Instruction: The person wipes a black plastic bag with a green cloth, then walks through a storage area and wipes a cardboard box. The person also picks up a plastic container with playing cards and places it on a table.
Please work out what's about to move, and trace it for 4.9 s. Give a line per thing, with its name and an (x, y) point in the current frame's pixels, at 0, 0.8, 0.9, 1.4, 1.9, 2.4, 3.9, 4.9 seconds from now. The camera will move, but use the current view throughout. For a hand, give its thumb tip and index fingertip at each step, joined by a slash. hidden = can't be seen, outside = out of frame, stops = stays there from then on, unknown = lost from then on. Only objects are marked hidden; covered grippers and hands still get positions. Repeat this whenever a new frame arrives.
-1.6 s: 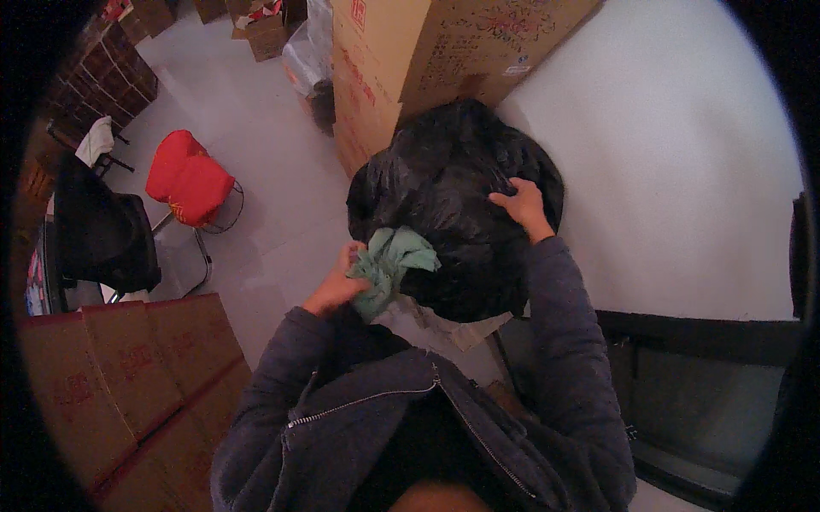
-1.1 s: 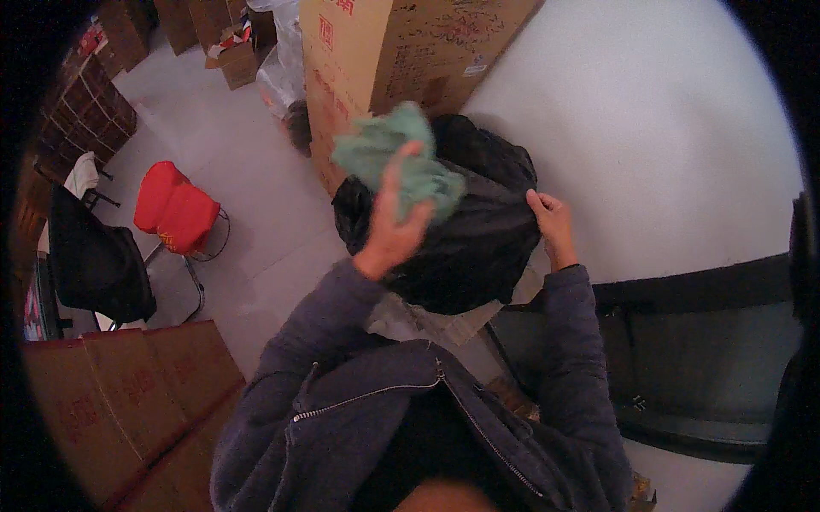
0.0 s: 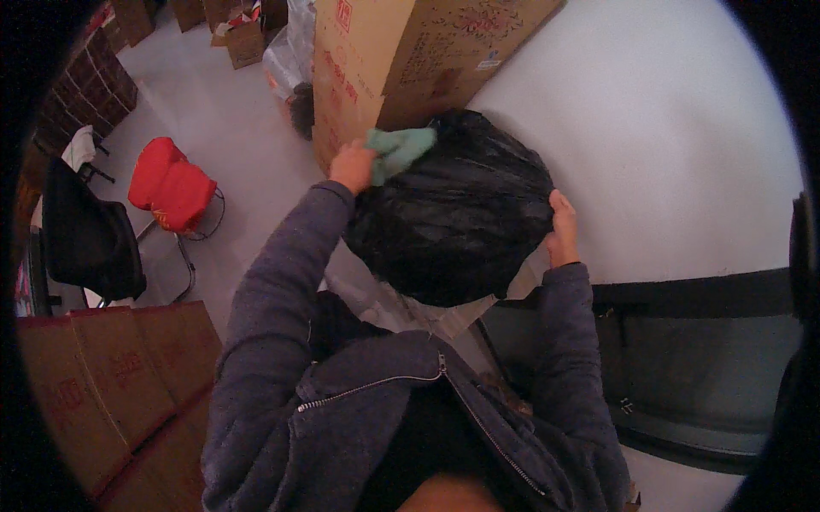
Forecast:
green cloth: (397, 150) (360, 223) (385, 214) (421, 202) (392, 257) (393, 266) (445, 162) (417, 160)
black plastic bag: (451, 209) (461, 210) (463, 205) (473, 201) (470, 202) (471, 204) (477, 204) (484, 200)
left hand: (362, 173)/(375, 158) (364, 220)/(357, 212) (398, 224)/(385, 211) (434, 210)/(416, 191) (433, 267)/(419, 249) (428, 295)/(415, 274) (470, 211)/(471, 188) (453, 168)/(445, 156)
right hand: (554, 191)/(545, 187) (565, 174)/(573, 172) (545, 176)/(563, 162) (462, 243)/(463, 208) (465, 229)/(468, 203) (465, 232)/(470, 205) (467, 247)/(470, 224) (463, 246)/(466, 219)

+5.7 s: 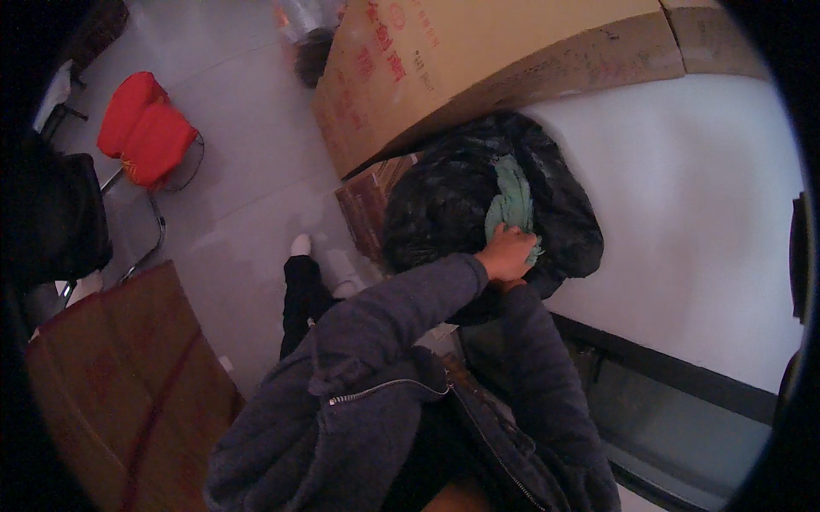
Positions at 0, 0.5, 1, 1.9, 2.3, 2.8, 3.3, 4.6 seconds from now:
green cloth: (511, 205) (382, 132) (399, 171) (449, 217) (404, 158) (411, 165) (404, 170) (398, 285)
black plastic bag: (487, 207) (485, 213) (495, 218) (495, 217) (495, 223) (490, 222) (486, 222) (466, 215)
left hand: (525, 262)/(529, 240) (376, 123)/(380, 115) (415, 175)/(408, 176) (450, 250)/(451, 226) (418, 161)/(411, 150) (426, 190)/(419, 162) (425, 195)/(413, 163) (418, 291)/(403, 261)
right hand: (474, 259)/(481, 237) (472, 254)/(479, 230) (473, 257)/(480, 238) (486, 271)/(491, 253) (521, 313)/(516, 311) (476, 302)/(487, 287) (494, 285)/(494, 279) (576, 220)/(575, 216)

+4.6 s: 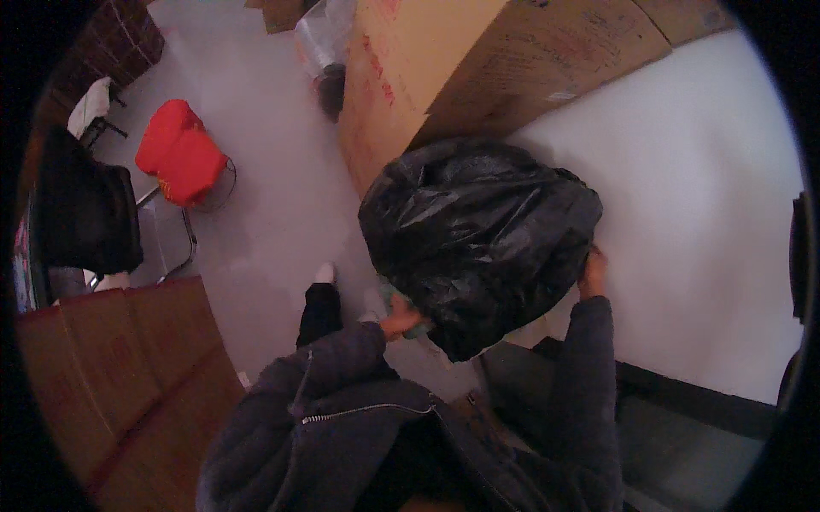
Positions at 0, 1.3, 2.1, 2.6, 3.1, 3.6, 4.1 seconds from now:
green cloth: (407, 312) (374, 249) (491, 195) (426, 165) (364, 211) (378, 201) (363, 233)
left hand: (426, 319)/(414, 289) (389, 242)/(384, 239) (535, 240)/(530, 210) (414, 181)/(427, 172) (368, 200)/(376, 202) (373, 221)/(380, 213) (374, 218)/(381, 219)
right hand: (595, 240)/(594, 238) (534, 280)/(533, 267) (528, 267)/(534, 255) (523, 253)/(523, 248) (522, 262)/(522, 255) stops

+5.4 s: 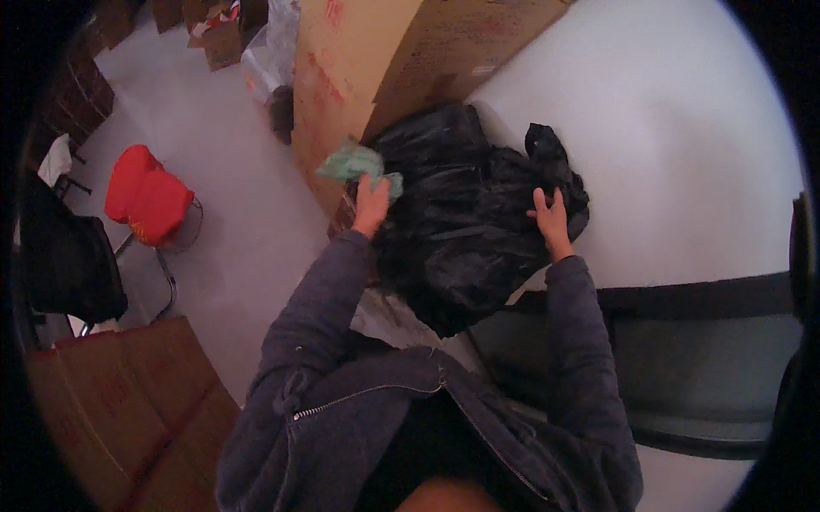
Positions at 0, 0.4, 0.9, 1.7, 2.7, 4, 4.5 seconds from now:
green cloth: (360, 166) (480, 145) (430, 155) (478, 163) (463, 114) (537, 167) (408, 151)
black plastic bag: (464, 215) (455, 195) (450, 198) (458, 196) (481, 211) (459, 193) (461, 196)
left hand: (388, 181)/(382, 172) (510, 195)/(506, 168) (423, 183)/(412, 169) (495, 194)/(499, 173) (460, 121)/(472, 106) (525, 199)/(549, 192) (393, 165)/(406, 152)
right hand: (539, 186)/(555, 182) (554, 176)/(563, 188) (555, 181)/(556, 185) (587, 176)/(582, 175) (617, 190)/(610, 190) (607, 161)/(599, 162) (607, 153)/(597, 155)

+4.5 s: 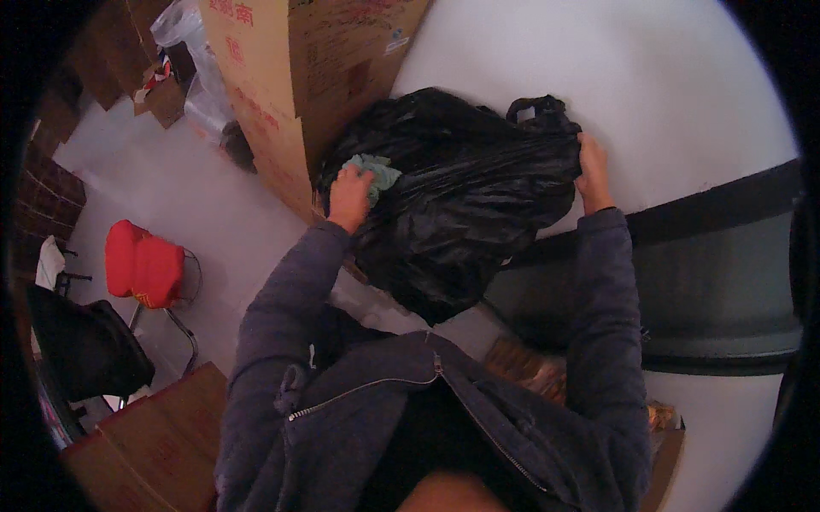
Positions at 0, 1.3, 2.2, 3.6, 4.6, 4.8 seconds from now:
green cloth: (373, 175) (348, 215) (331, 216) (338, 191) (443, 222) (430, 233)
black plastic bag: (442, 198) (453, 196) (440, 181) (440, 181) (440, 181) (444, 191)
left hand: (362, 193)/(372, 177) (351, 232)/(345, 217) (321, 234)/(332, 202) (273, 227)/(280, 222) (446, 242)/(461, 229) (424, 240)/(441, 228)
right hand: (579, 130)/(570, 134) (569, 107)/(568, 109) (344, 177)/(347, 182) (375, 157)/(363, 155) (487, 251)/(530, 228) (480, 255)/(521, 251)

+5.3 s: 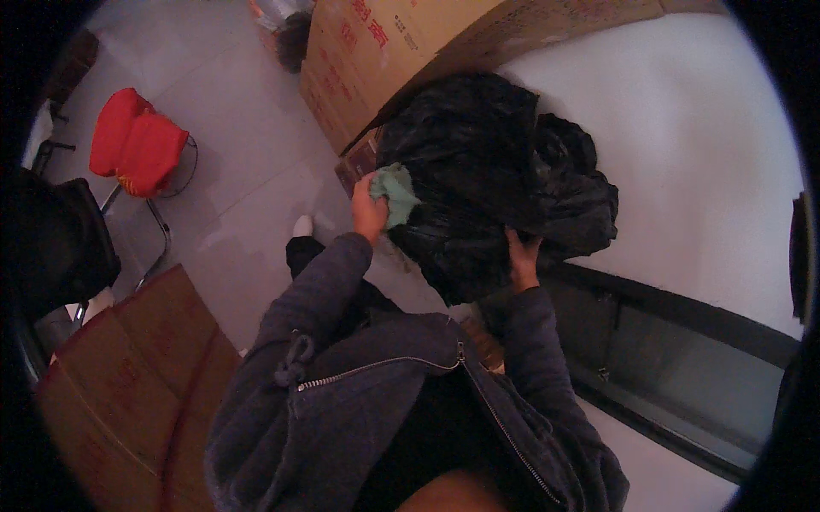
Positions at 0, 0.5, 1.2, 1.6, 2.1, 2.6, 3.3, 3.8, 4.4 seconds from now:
green cloth: (396, 193) (394, 192) (513, 138) (488, 160) (337, 158) (371, 145) (459, 135) (434, 173) (445, 162)
black plastic bag: (487, 186) (496, 188) (506, 195) (508, 199) (500, 196) (501, 195) (504, 196) (501, 190) (501, 188)
left hand: (381, 196)/(377, 175) (398, 185)/(392, 178) (520, 157)/(504, 124) (483, 160)/(504, 149) (347, 144)/(325, 139) (388, 153)/(370, 138) (478, 144)/(475, 132) (462, 197)/(479, 178) (464, 189)/(492, 150)
right hand: (506, 224)/(532, 216) (487, 198)/(484, 223) (560, 213)/(563, 207) (559, 232)/(567, 220) (572, 217)/(575, 214) (560, 232)/(565, 230) (532, 260)/(547, 257) (539, 173)/(555, 161) (528, 177)/(534, 166)

